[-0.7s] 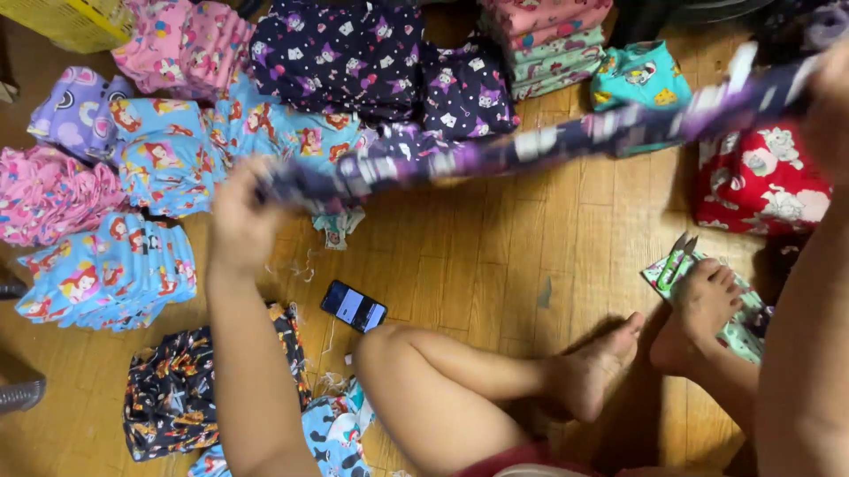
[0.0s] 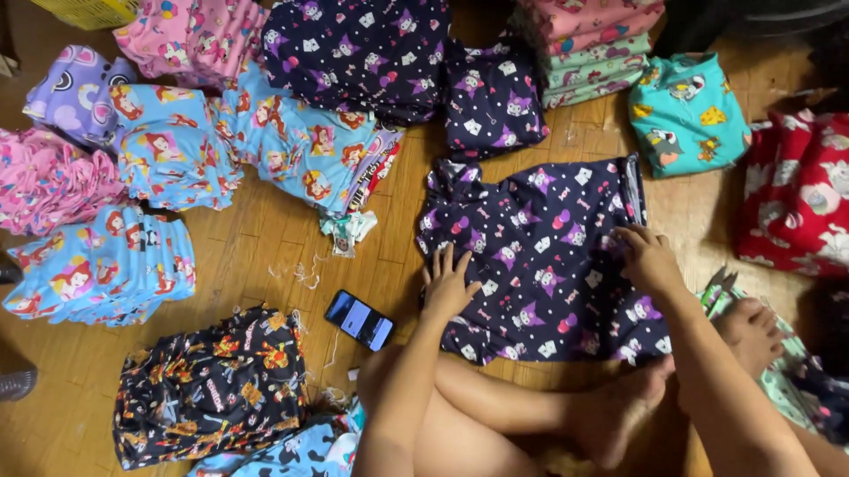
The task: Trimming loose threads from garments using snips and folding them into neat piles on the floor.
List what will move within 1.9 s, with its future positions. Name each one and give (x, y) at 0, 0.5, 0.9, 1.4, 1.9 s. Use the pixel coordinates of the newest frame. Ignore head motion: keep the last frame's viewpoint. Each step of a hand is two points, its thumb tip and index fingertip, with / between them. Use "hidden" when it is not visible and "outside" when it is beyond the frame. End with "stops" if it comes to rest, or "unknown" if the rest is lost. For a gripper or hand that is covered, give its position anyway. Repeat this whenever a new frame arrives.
navy cartoon-print shorts: (356, 50) (356, 50) (356, 50) (321, 54) (428, 223)
left hand: (478, 284)/(468, 253) (418, 227)/(410, 218) (401, 222)/(391, 211) (391, 221)/(390, 215) (455, 265)/(458, 245)
right hand: (621, 265)/(618, 232) (530, 138)/(530, 133) (432, 95)/(430, 91) (346, 23)/(331, 8) (356, 124)/(355, 112)

